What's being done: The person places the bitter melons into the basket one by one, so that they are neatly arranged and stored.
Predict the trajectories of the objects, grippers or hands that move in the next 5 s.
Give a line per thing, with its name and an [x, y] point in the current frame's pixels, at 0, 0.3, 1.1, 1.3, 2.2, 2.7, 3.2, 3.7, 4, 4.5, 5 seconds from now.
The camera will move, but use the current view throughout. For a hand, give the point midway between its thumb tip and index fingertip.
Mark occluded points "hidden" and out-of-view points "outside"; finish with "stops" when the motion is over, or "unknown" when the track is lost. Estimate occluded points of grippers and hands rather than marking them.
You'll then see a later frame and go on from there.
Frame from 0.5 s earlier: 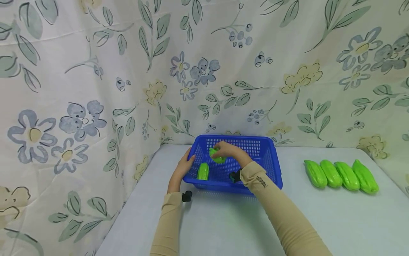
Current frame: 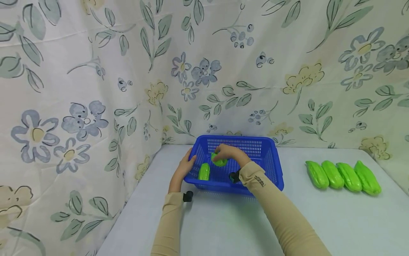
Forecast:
green bitter melon: [219, 159] [220, 162] [217, 166] [217, 167] [217, 170] [217, 174] stops
right hand: [213, 158] [213, 159] [211, 167] [211, 167] [211, 170] [209, 167] [210, 166] [215, 156] [218, 150] [222, 146] [226, 145]

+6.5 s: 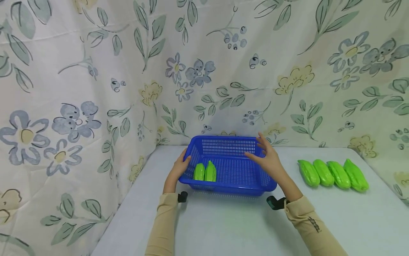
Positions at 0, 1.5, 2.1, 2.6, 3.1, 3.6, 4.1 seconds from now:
right hand: [254, 143] [296, 150] [304, 155] [308, 160] [309, 163] [308, 163] [306, 164]

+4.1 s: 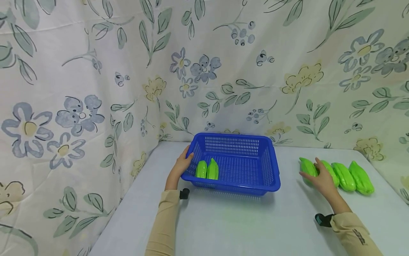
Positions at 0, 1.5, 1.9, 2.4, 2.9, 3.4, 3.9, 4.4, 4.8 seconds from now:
green bitter melon: [309, 171] [308, 161] [306, 153] [305, 150] [305, 147] [300, 143] [291, 139] [283, 136] [276, 134]
right hand: [311, 165] [312, 160] [310, 152] [309, 148] [309, 146] [304, 142] [295, 138] [287, 135] [280, 132]

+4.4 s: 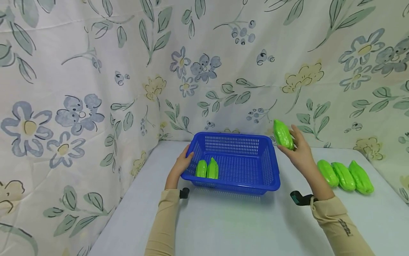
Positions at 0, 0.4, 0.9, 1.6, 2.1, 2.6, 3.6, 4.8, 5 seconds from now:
green bitter melon: [283, 135] [277, 133] [267, 131] [256, 130] [248, 129] [241, 130] [229, 132] [223, 137] [222, 139]
right hand: [287, 134] [281, 132] [270, 131] [259, 129] [251, 128] [243, 129] [230, 131] [224, 135] [223, 136]

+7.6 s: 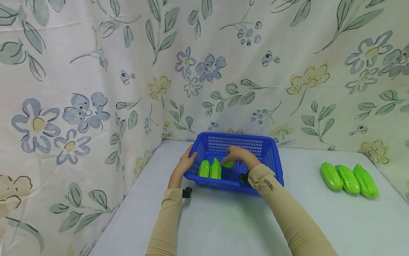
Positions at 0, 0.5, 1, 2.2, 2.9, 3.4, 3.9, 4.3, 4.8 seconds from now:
green bitter melon: [228, 164] [228, 167] [227, 172] stops
right hand: [224, 159] [224, 162] [223, 163] [226, 154] [241, 148] [257, 149] [276, 148] [289, 150] [304, 154]

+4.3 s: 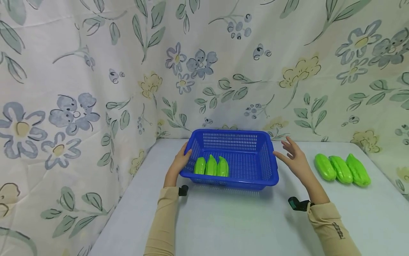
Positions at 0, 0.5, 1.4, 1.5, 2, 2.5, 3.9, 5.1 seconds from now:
green bitter melon: [325, 167] [325, 167] [325, 167] [325, 167] [325, 167] [324, 167] [320, 164] [307, 150]
right hand: [283, 144] [298, 148] [320, 155] [322, 155] [330, 157] [330, 159] [326, 163] [311, 148]

